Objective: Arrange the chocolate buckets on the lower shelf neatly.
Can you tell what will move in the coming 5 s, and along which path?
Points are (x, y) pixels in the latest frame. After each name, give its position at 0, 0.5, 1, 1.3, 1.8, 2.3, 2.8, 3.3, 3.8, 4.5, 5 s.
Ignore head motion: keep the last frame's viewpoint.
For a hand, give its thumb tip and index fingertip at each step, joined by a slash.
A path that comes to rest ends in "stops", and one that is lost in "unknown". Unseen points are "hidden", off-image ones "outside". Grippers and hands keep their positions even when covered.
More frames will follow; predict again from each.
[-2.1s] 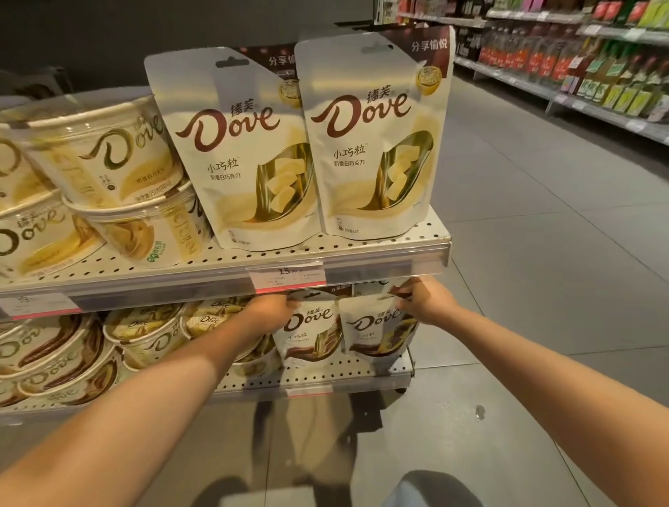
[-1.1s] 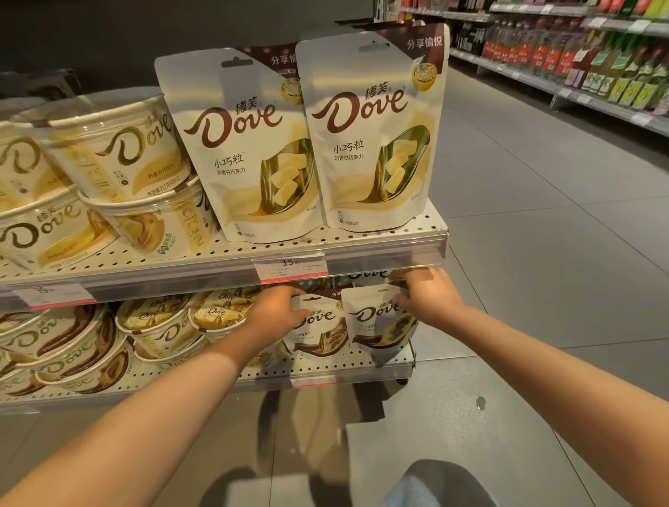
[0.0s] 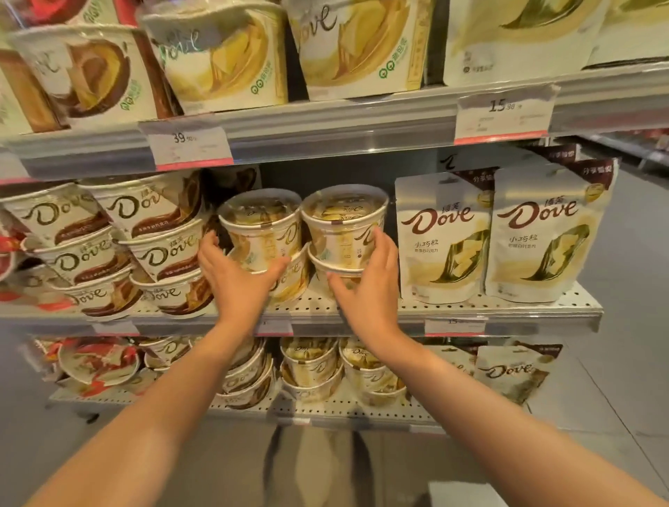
yellow Dove chocolate tub: (261, 225) (275, 223) (276, 224) (271, 225) (270, 225) (267, 226) stops
yellow Dove chocolate tub: (345, 222) (347, 222) (351, 222) (351, 223) (349, 223) (352, 224) (355, 226) (356, 224) (361, 227) stops
yellow Dove chocolate tub: (334, 277) (334, 277) (334, 277) (334, 277) (334, 277) (334, 277) (334, 277) (334, 277) (334, 277) (334, 277) (358, 281)
left hand: (287, 256)/(214, 228) (289, 252)/(231, 229) (291, 251)/(230, 227) (279, 253)/(233, 238) (289, 249)/(228, 233) (289, 250)/(224, 230) (272, 254)/(222, 230) (282, 250)/(219, 228) (265, 255)/(219, 220) (277, 261)/(217, 228) (288, 280)/(226, 265)
right hand: (329, 270)/(376, 224) (312, 257)/(390, 222) (315, 248)/(387, 222) (323, 254)/(382, 228) (316, 252)/(388, 220) (316, 251)/(387, 222) (335, 254)/(392, 218) (324, 248)/(396, 218) (336, 255)/(394, 216) (334, 262)/(406, 226) (317, 285)/(403, 261)

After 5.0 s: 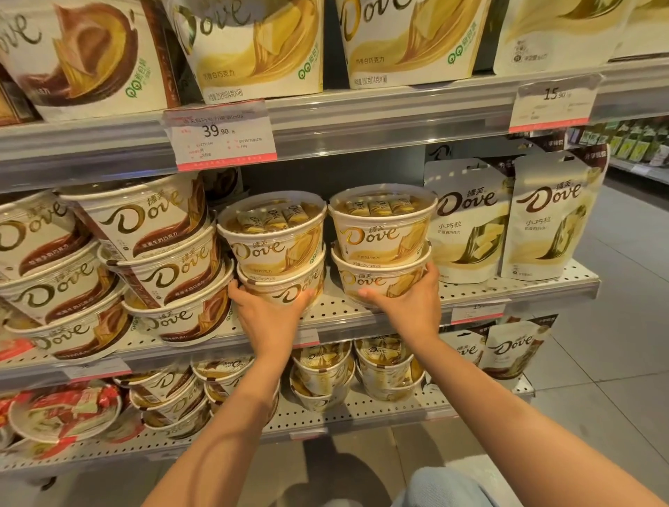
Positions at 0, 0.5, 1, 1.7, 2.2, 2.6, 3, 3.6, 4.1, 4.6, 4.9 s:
left hand: (313, 286)/(235, 278) (300, 302)/(245, 274) (310, 295)/(246, 271) (324, 294)/(240, 276) (316, 297)/(242, 279) (312, 306)/(248, 281) (342, 383)/(318, 360) (312, 381)/(319, 368) (336, 372)/(328, 363) (335, 381)/(337, 351) (323, 374)/(330, 352)
right hand: (355, 288)/(427, 254) (366, 289)/(421, 259) (359, 293)/(423, 250) (360, 292)/(423, 252) (362, 293)/(421, 253) (370, 300)/(424, 254) (382, 370)/(392, 345) (385, 374)/(387, 357) (375, 373)/(389, 353) (378, 375)/(377, 353) (389, 374)/(381, 357)

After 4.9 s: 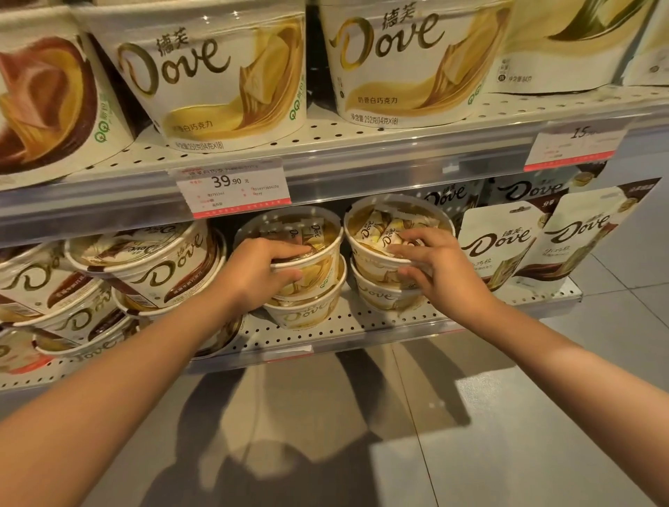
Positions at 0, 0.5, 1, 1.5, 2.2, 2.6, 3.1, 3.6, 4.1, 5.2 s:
yellow Dove chocolate tub: (293, 249) (291, 251) (291, 251) (288, 256) (289, 256) (288, 253) (288, 256) (285, 260) (266, 266) (266, 266)
left hand: (302, 270)/(313, 240) (290, 301)/(275, 288) (282, 299)/(270, 290) (273, 308)/(264, 293) (316, 316)/(255, 277) (324, 288)/(240, 251) (330, 284)/(241, 262) (320, 307)/(253, 259) (95, 304)/(12, 291) (52, 290)/outside
right hand: (401, 269)/(389, 247) (438, 279)/(449, 241) (431, 280)/(441, 272) (432, 277)/(426, 275) (395, 287)/(455, 244) (369, 277)/(443, 238) (374, 278)/(438, 243) (387, 278)/(463, 241) (216, 282)/(246, 202) (113, 312)/(189, 239)

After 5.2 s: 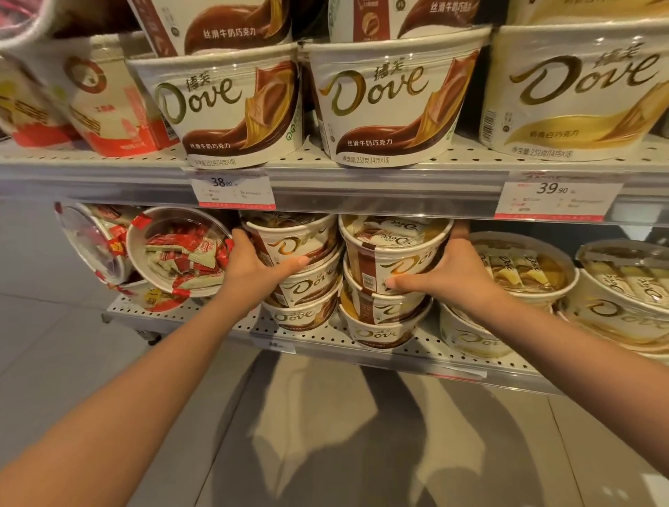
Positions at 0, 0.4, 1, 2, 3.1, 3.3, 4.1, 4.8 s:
brown Dove chocolate tub: (305, 282) (305, 282) (305, 282) (305, 278) (292, 280) stops
left hand: (306, 257)/(260, 225) (319, 270)/(262, 224) (300, 274)/(259, 227) (283, 271)/(249, 248) (366, 285)/(356, 291) (357, 280)/(359, 289) (366, 281)/(341, 263) (306, 321)/(307, 318)
right hand: (376, 287)/(417, 238) (384, 286)/(439, 219) (416, 270)/(418, 216) (438, 247)/(436, 244) (414, 292)/(423, 253) (434, 285)/(430, 261) (396, 259)/(416, 212) (405, 255)/(429, 207)

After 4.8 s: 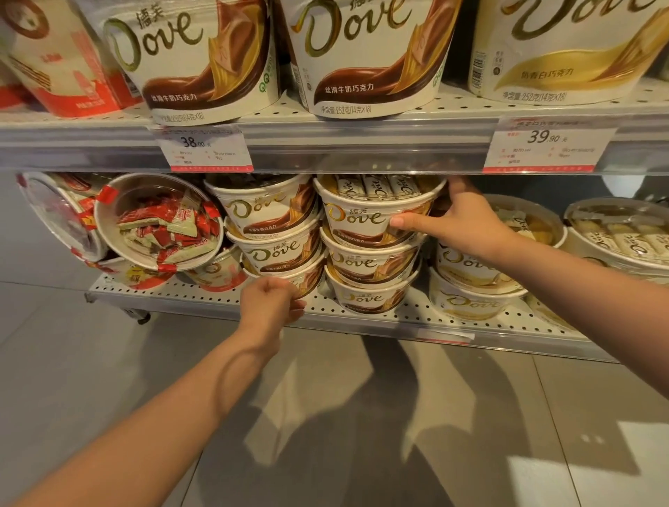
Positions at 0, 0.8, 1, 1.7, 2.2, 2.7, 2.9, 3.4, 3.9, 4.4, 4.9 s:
brown Dove chocolate tub: (295, 280) (291, 280) (289, 282) (290, 284) (278, 282) stops
brown Dove chocolate tub: (368, 50) (368, 50) (368, 50) (368, 50) (368, 50) (368, 50) (368, 50) (368, 50) (367, 49) (360, 61) (360, 64)
left hand: (293, 291)/(293, 287) (268, 276)/(264, 271) (258, 278)/(262, 271) (260, 282)/(264, 272) (346, 285)/(337, 276) (342, 277)/(337, 268) (343, 272)/(338, 271) (290, 222)/(283, 210) (223, 30)/outside (212, 47)/(109, 18) (239, 66)/(105, 15)
right hand: (391, 217)/(415, 168) (393, 215)/(415, 167) (392, 215)/(412, 169) (393, 215)/(415, 167) (390, 217)/(410, 172) (389, 214)/(415, 167) (388, 213)/(411, 174) (412, 226)/(409, 207) (315, 54)/outside (299, 81)/(458, 2) (305, 83)/(442, 21)

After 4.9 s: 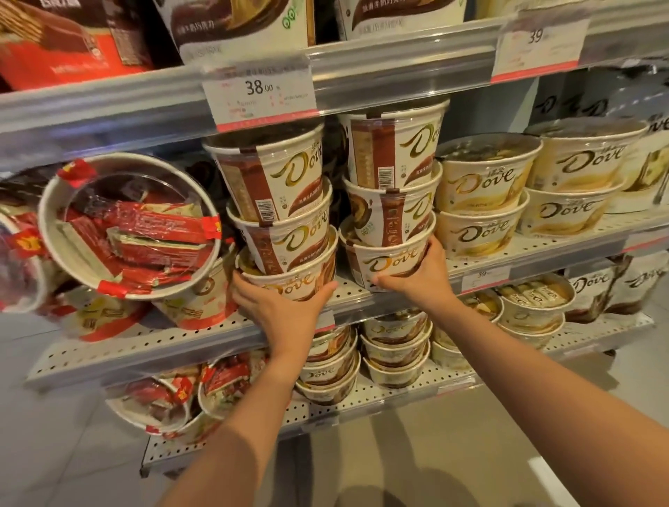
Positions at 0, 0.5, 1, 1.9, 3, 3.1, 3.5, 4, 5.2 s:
brown Dove chocolate tub: (270, 169) (259, 175) (254, 180) (257, 178) (264, 176) (263, 176) (262, 175) (260, 175) (255, 176)
brown Dove chocolate tub: (291, 277) (288, 278) (290, 279) (289, 279) (320, 271) stops
left hand: (337, 282)/(238, 266) (323, 283)/(239, 266) (319, 286)/(238, 269) (322, 289)/(236, 271) (318, 225)/(226, 225) (315, 226)/(225, 224) (321, 228)/(214, 229) (312, 231)/(228, 233) (322, 230)/(216, 233)
right hand: (369, 279)/(419, 230) (366, 272)/(430, 231) (369, 266)/(422, 229) (376, 283)/(426, 235) (365, 220)/(431, 171) (364, 219)/(425, 176) (367, 237)/(424, 182) (364, 234)/(434, 178) (375, 237)/(422, 181)

